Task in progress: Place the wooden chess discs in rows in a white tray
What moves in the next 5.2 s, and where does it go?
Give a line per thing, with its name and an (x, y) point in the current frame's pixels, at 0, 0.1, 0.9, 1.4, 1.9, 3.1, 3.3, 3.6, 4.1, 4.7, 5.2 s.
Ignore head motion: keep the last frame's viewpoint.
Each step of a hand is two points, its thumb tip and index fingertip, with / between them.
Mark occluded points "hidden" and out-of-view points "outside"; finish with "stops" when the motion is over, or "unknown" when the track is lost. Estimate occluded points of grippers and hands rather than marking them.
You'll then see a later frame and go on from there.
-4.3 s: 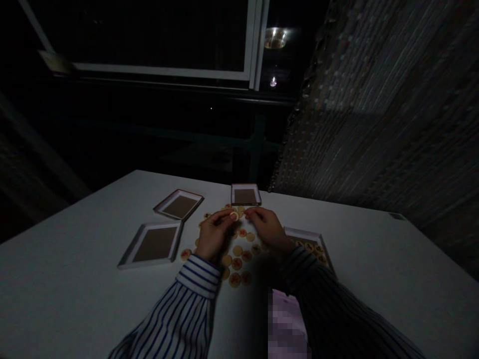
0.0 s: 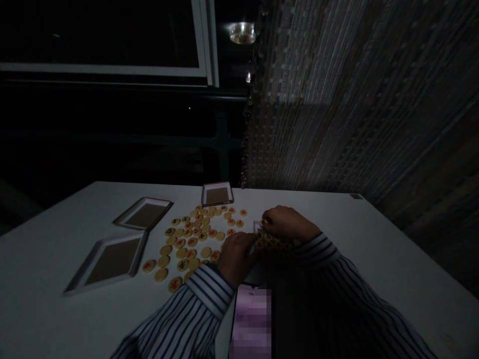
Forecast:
left hand: (260, 251)/(261, 237) (260, 252)/(262, 238) (261, 253)/(262, 242) (261, 252)/(262, 242) (260, 253)/(261, 244) (260, 252)/(261, 240) (252, 243)/(253, 235) (238, 231)/(238, 226) (230, 196)/(229, 197) (231, 205)/(226, 207) (232, 205)/(227, 206)
right hand: (264, 224)/(266, 222) (264, 225)/(266, 223) (261, 226)/(264, 225) (263, 226)/(264, 226) (265, 226)/(265, 226) (264, 225)/(262, 225) (267, 217)/(266, 218) (269, 210)/(269, 212) (274, 207)/(274, 210) (265, 229)/(266, 230) (262, 230)/(264, 230)

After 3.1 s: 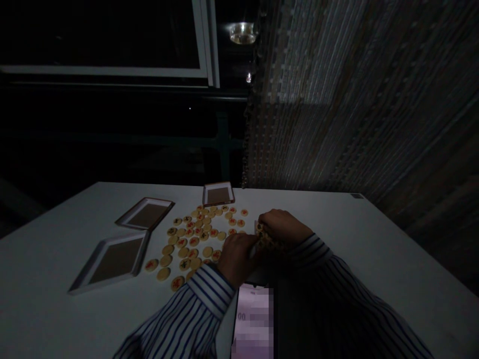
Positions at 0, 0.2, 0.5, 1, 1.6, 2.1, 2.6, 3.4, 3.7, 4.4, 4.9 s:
wooden chess disc with black character: (225, 208) (225, 208) (225, 208) hidden hidden hidden hidden hidden hidden (226, 196) (233, 190)
left hand: (261, 252)/(262, 240) (253, 242)/(254, 234) (240, 230)/(239, 225) (232, 196)/(230, 197) (232, 205)/(227, 207) (233, 205)/(228, 206) (220, 199)/(219, 200) (224, 210)/(223, 207) (226, 210)/(224, 207) (228, 198)/(227, 195) (236, 196)/(234, 189)
right hand: (265, 225)/(263, 225) (268, 217)/(267, 218) (270, 210)/(270, 212) (275, 207)/(275, 210) (266, 229)/(267, 229) (263, 230)/(265, 229) (269, 211)/(268, 214) (251, 202)/(250, 202) (251, 202)/(249, 201) (252, 202)/(249, 199) (254, 200)/(251, 197)

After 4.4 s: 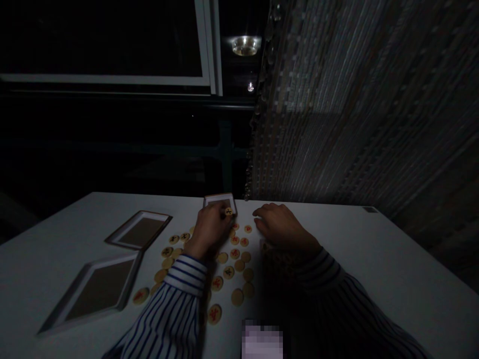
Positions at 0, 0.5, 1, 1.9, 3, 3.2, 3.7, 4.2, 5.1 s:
wooden chess disc with black character: (228, 211) (236, 207) (252, 216) (263, 226) (269, 225) (272, 229) (278, 242) hidden hidden
left hand: (230, 214)/(228, 210) (239, 213)/(237, 205) (257, 222)/(257, 212) (269, 228)/(263, 224) (269, 226)/(271, 224) (266, 227)/(269, 223) (259, 239)/(262, 241) (263, 246)/(264, 251) (261, 244)/(259, 248)
right hand: (257, 220)/(254, 216) (260, 218)/(256, 214) (275, 224)/(270, 218) (279, 230)/(274, 224) (269, 233)/(269, 223) (271, 235)/(271, 227) (282, 244)/(282, 241) (280, 246)/(280, 244) (279, 246)/(279, 246)

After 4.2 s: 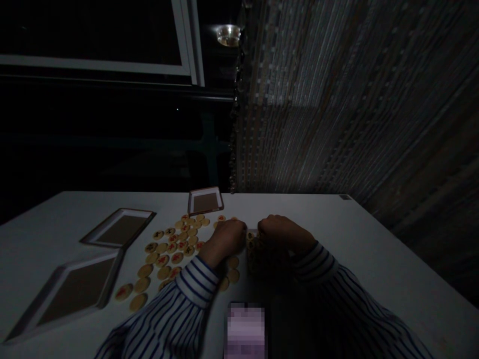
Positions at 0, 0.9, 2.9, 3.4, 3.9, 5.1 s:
left hand: (247, 235)/(249, 239) (246, 233)/(244, 238) (245, 234)/(244, 239) (245, 235)/(244, 239) (245, 234)/(244, 239) (229, 222)/(232, 220)

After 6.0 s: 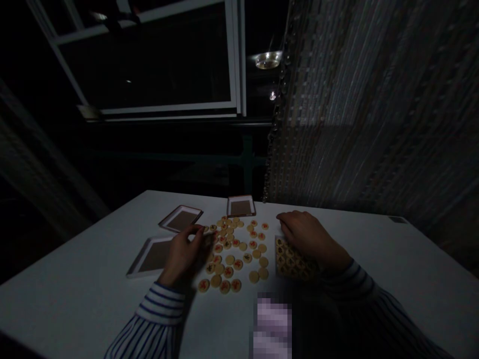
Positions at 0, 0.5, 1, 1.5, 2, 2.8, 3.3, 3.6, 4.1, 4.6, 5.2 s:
wooden chess disc with black character: (213, 228) (213, 228) (213, 228) (212, 226) (214, 227) (210, 224) (214, 227) (221, 230) (239, 232) (256, 234) (270, 233)
left hand: (203, 229)/(204, 229) (197, 229)/(200, 226) (195, 227)/(198, 220) (198, 228)/(202, 222) (200, 229)/(203, 223) (200, 222)/(206, 218) (207, 224)/(213, 221) (213, 228)/(220, 224) (233, 232)/(238, 227) (251, 232)/(255, 228) (265, 232)/(267, 226)
right hand: (283, 223)/(279, 220) (266, 229)/(262, 227) (227, 225)/(230, 229) (210, 227)/(214, 224) (212, 228)/(215, 226) (204, 227)/(208, 224) (211, 232)/(210, 225) (218, 235)/(216, 226) (237, 239)/(235, 230) (258, 240)/(253, 229) (273, 239)/(269, 228)

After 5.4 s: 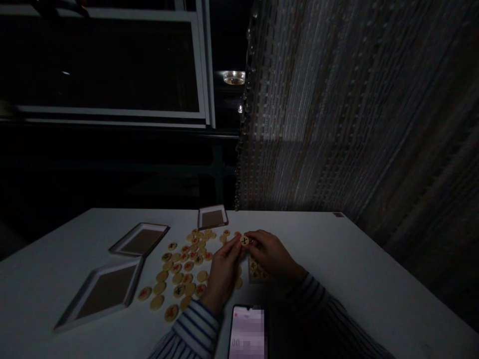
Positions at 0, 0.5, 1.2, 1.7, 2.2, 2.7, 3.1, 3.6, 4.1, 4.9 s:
wooden chess disc with black character: (245, 240) (246, 242) (250, 246) (250, 246) (255, 242) (264, 236) (268, 240) (270, 243) (269, 244) (269, 248)
left hand: (240, 244)/(241, 235) (243, 245)/(244, 238) (247, 249)/(248, 243) (246, 249)/(247, 243) (249, 251)/(249, 247) (256, 271)/(257, 253) (258, 279)/(258, 255) stops
right hand: (247, 246)/(242, 236) (249, 248)/(244, 239) (252, 245)/(249, 244) (251, 253)/(247, 243) (257, 247)/(252, 238) (266, 240)/(263, 233) (270, 243)/(268, 238) (270, 245)/(269, 242) (269, 247)/(269, 244) (270, 246)/(272, 248)

